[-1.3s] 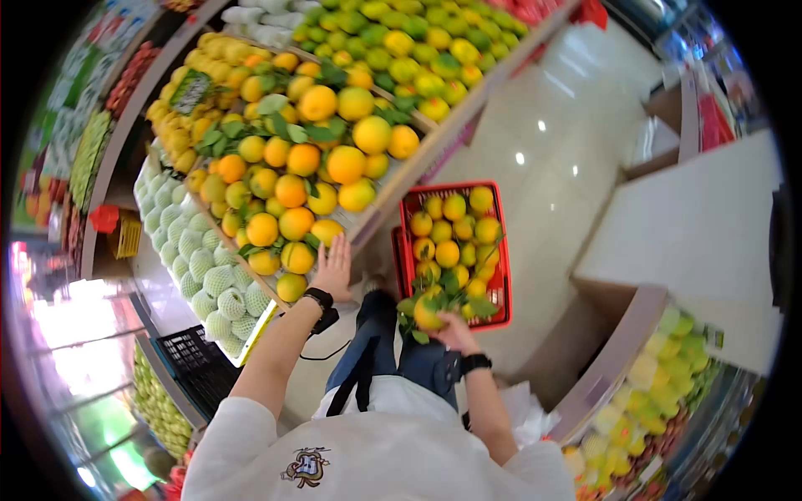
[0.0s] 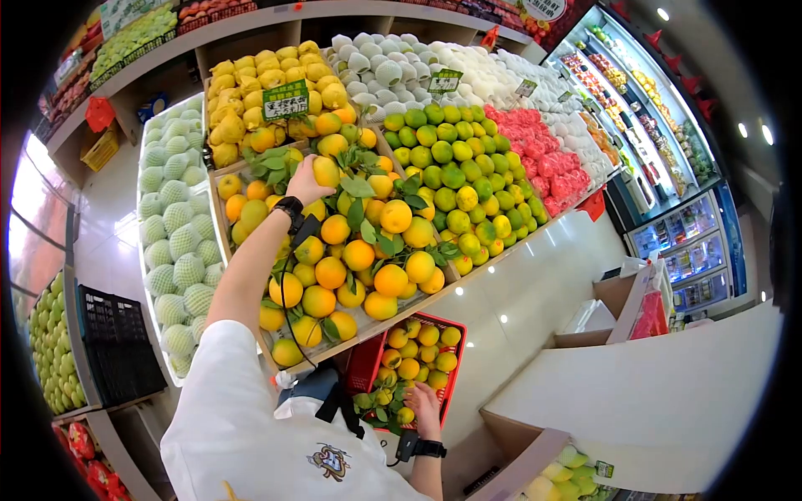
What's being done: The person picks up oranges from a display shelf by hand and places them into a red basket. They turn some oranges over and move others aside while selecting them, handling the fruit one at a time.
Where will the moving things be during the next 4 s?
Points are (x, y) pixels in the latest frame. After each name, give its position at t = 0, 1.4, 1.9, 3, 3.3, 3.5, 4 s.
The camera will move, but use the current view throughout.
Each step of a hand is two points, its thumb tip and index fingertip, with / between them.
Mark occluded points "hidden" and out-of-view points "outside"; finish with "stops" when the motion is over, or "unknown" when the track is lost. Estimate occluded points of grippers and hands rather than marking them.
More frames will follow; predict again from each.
orange with leafy sprig: hidden hidden (412, 365) (445, 384) (396, 352) (340, 330) (260, 249)
left hand: (333, 190)/(315, 154) (374, 356)/(394, 341) (375, 361)/(391, 340) (372, 364)/(382, 345) (394, 374)/(393, 341) (346, 344)/(343, 323) (270, 261)/(246, 231)
right hand: (417, 389)/(416, 383) (406, 426)/(401, 425) (402, 369)/(417, 358) (455, 384)/(454, 378) (412, 359)/(404, 346) (354, 344)/(354, 330) (362, 372)/(359, 365)

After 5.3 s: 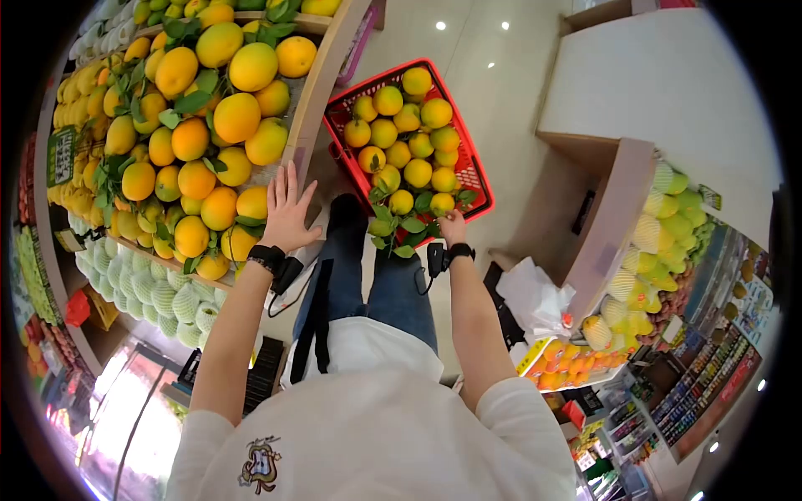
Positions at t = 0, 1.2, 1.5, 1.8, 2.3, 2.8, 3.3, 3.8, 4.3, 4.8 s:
deep-colored orange: hidden (417, 197) (437, 277) (355, 324) (225, 249) (156, 245) (178, 210) stops
left hand: (317, 227)/(315, 183) (318, 231)/(312, 196) (329, 254)/(332, 229) (347, 389)/(338, 300) (220, 269)/(204, 244) (164, 251)/(132, 255) (197, 220)/(158, 216) (299, 240)/(284, 203) (330, 228)/(322, 181) (329, 224)/(320, 194)
right hand: (438, 218)/(446, 210) (447, 198)/(410, 188) (460, 342)/(459, 235) (346, 373)/(394, 308) (326, 322)/(313, 257) (269, 348)/(232, 308) (332, 317)/(321, 277) (431, 229)/(431, 225) (439, 211)/(452, 205) (437, 202)/(439, 201)

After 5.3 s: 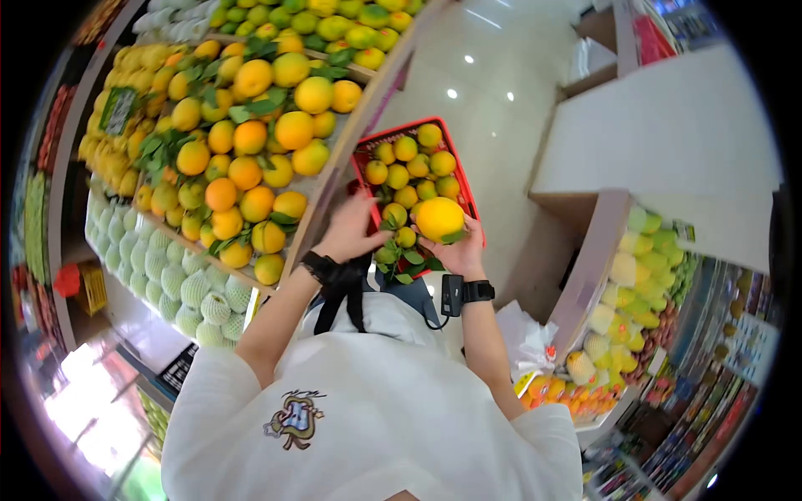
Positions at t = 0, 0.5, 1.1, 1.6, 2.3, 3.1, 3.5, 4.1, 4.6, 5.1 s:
yellow orange: (440, 219) (338, 240) (286, 185) stops
greenish-yellow orange: hidden hidden hidden hidden (443, 223) (443, 223) (439, 218) (437, 228) (375, 269) (227, 293)
left hand: (387, 237)/(380, 202) (341, 264)/(327, 224) (298, 200)/(277, 171) (297, 199)/(287, 165) (337, 205)/(338, 176) (346, 172)/(351, 167) (347, 172)/(348, 169) (360, 183)/(359, 171) (391, 286)/(378, 242) (238, 302)/(214, 280)
right hand: (468, 214)/(433, 203) (360, 220)/(341, 239) (390, 251)/(389, 249) (438, 262)/(432, 263) (460, 270)/(453, 268) (446, 236)/(451, 229) (430, 228)/(452, 214) (430, 235)/(442, 219) (376, 286)/(384, 240) (313, 298)/(300, 263)

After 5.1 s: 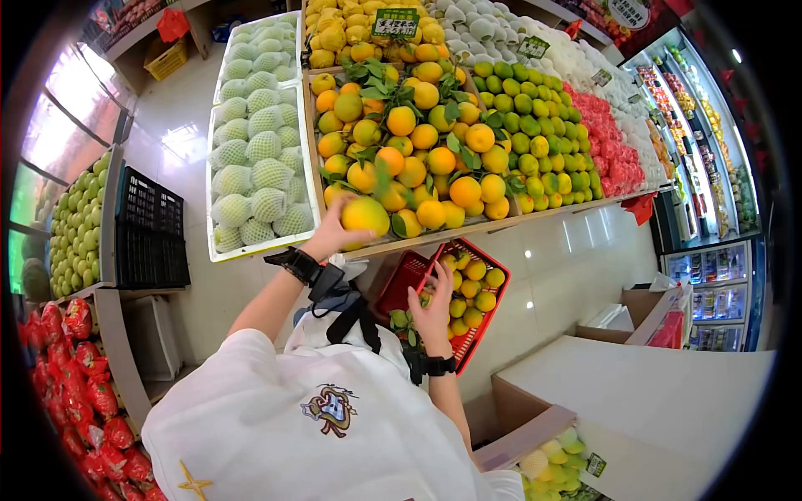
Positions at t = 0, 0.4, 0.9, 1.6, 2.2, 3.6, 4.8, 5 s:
orange with leafy sprig: (441, 318) (441, 318) (441, 318) (441, 318) (439, 318) (419, 274) (349, 148) (349, 148)
left hand: (372, 233)/(360, 198) (363, 221)/(349, 191) (365, 225)/(348, 196) (359, 227)/(375, 201) (369, 226)/(377, 204) (411, 294)/(441, 251) (354, 161)/(336, 138) (351, 165)/(335, 139)
right hand: (411, 290)/(437, 264) (419, 314)/(435, 293) (411, 319)/(414, 309) (418, 365)/(413, 364) (439, 310)/(446, 323) (407, 294)/(445, 256) (409, 256)/(420, 235) (402, 260)/(410, 242)

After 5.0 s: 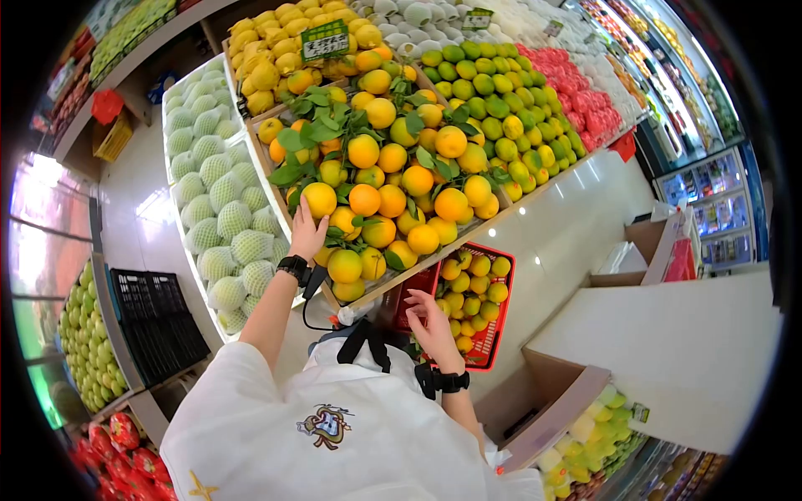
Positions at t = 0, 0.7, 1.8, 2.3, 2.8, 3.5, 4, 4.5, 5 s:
yellow orange with leaves: hidden hidden (434, 329) (480, 325) (421, 230) (396, 246) (408, 230) (437, 209) (420, 204)
left hand: (326, 218)/(301, 195) (426, 307)/(432, 293) (417, 303)/(425, 288) (410, 306)/(417, 288) (412, 327)/(414, 317) (402, 279)/(408, 260) (415, 240)/(420, 219) (453, 225)/(441, 192) (434, 216)/(409, 196)
right hand: (409, 314)/(412, 294) (433, 349)/(439, 337) (429, 327)/(442, 323) (471, 328)/(489, 320) (430, 246)/(420, 216) (450, 320)/(459, 292) (460, 353)/(472, 336) (457, 352)/(468, 339) (452, 358)/(462, 348)

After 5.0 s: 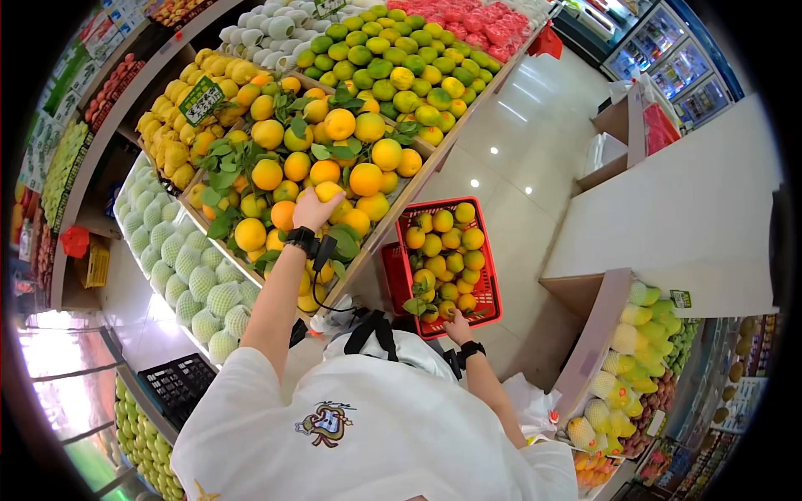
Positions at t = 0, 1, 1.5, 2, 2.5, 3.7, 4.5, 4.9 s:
large yellow orange: (424, 281) (424, 281) (424, 281) (428, 278) (440, 280) (296, 179) stops
left hand: (342, 199)/(315, 193) (384, 307)/(385, 290) (397, 329)/(397, 318) (392, 331)/(390, 321) (443, 299)/(431, 270) (297, 202)/(286, 169) (381, 294)/(382, 276) (409, 313)/(405, 297)
right hand: (443, 323)/(452, 308) (428, 327)/(428, 321) (430, 288)/(440, 288) (421, 278)/(436, 272) (435, 299)/(452, 259) (392, 326)/(393, 304) (392, 316)/(393, 306) (433, 294)/(433, 293)

